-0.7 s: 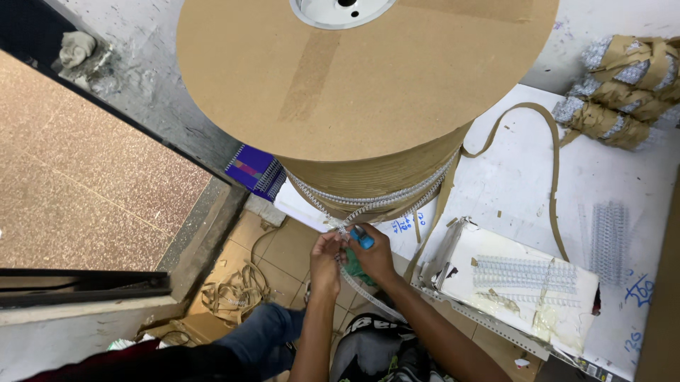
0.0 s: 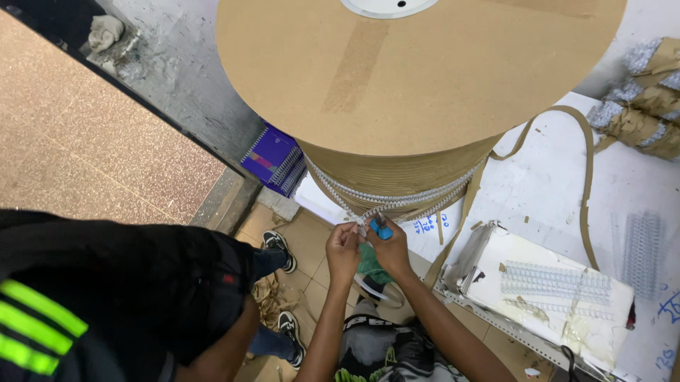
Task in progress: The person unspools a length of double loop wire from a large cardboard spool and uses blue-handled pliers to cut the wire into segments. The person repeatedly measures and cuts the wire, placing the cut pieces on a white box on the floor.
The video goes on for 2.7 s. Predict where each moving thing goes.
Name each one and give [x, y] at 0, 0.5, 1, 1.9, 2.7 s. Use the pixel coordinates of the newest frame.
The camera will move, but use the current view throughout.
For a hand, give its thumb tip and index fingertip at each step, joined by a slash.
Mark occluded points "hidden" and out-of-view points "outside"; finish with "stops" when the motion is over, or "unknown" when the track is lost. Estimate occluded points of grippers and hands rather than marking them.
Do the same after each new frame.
blue-handled pliers: [380, 228] [382, 224] [378, 225] [384, 224] [392, 241]
right hand: [365, 228]/[366, 225] [365, 224]/[365, 219] [363, 228]/[364, 218] [366, 226]/[366, 223] [375, 243]/[373, 236]

